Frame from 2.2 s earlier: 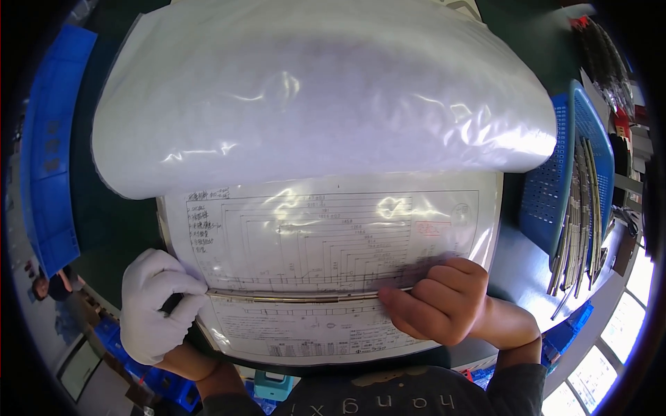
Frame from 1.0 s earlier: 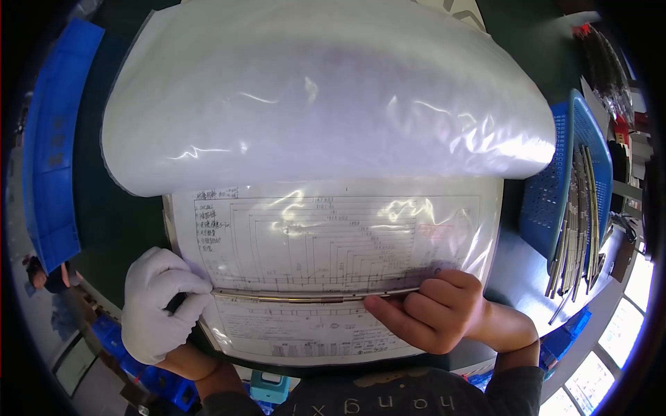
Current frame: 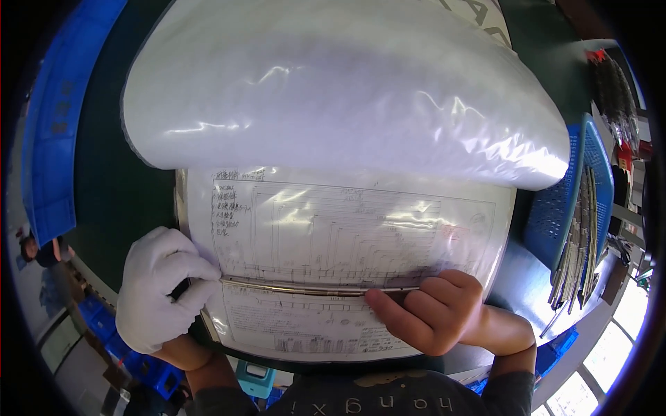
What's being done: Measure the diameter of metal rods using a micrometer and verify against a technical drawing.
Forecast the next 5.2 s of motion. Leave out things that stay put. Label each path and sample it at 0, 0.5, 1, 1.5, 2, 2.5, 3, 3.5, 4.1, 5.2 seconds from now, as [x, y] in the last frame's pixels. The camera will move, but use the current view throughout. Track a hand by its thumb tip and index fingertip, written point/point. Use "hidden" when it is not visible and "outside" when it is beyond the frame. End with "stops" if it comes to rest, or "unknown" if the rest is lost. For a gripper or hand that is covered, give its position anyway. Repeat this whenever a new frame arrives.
left hand: [211, 283]/[207, 275] [213, 283]/[209, 274] [217, 284]/[214, 274] [220, 283]/[217, 272] [222, 283]/[217, 274] [222, 284]/[218, 275] [224, 283]/[223, 275] [224, 283]/[225, 275] [231, 282]/[232, 274] [232, 282]/[234, 274]
right hand: [393, 298]/[379, 288] [388, 297]/[377, 289] [397, 297]/[380, 287] [388, 291]/[369, 294] [388, 295]/[353, 292] [392, 298]/[346, 292] [376, 300]/[346, 292] [362, 297]/[327, 289] [363, 296]/[327, 287] [359, 301]/[306, 289]

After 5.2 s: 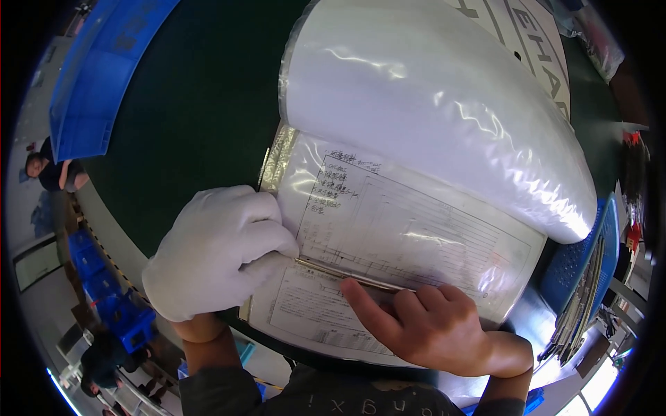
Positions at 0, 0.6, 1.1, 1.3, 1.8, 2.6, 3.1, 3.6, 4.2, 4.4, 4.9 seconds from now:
left hand: [274, 260]/[284, 252] [271, 260]/[283, 251] [277, 260]/[284, 252] [281, 259]/[285, 252] [279, 257]/[287, 251] [283, 261]/[285, 254] [284, 260]/[288, 252] [275, 262]/[298, 255] [262, 250]/[276, 240] [257, 256]/[267, 247] [263, 256]/[268, 246]
right hand: [392, 306]/[351, 283] [391, 306]/[349, 280] [392, 305]/[346, 279] [388, 302]/[342, 279] [376, 297]/[337, 274] [377, 300]/[333, 273] stops

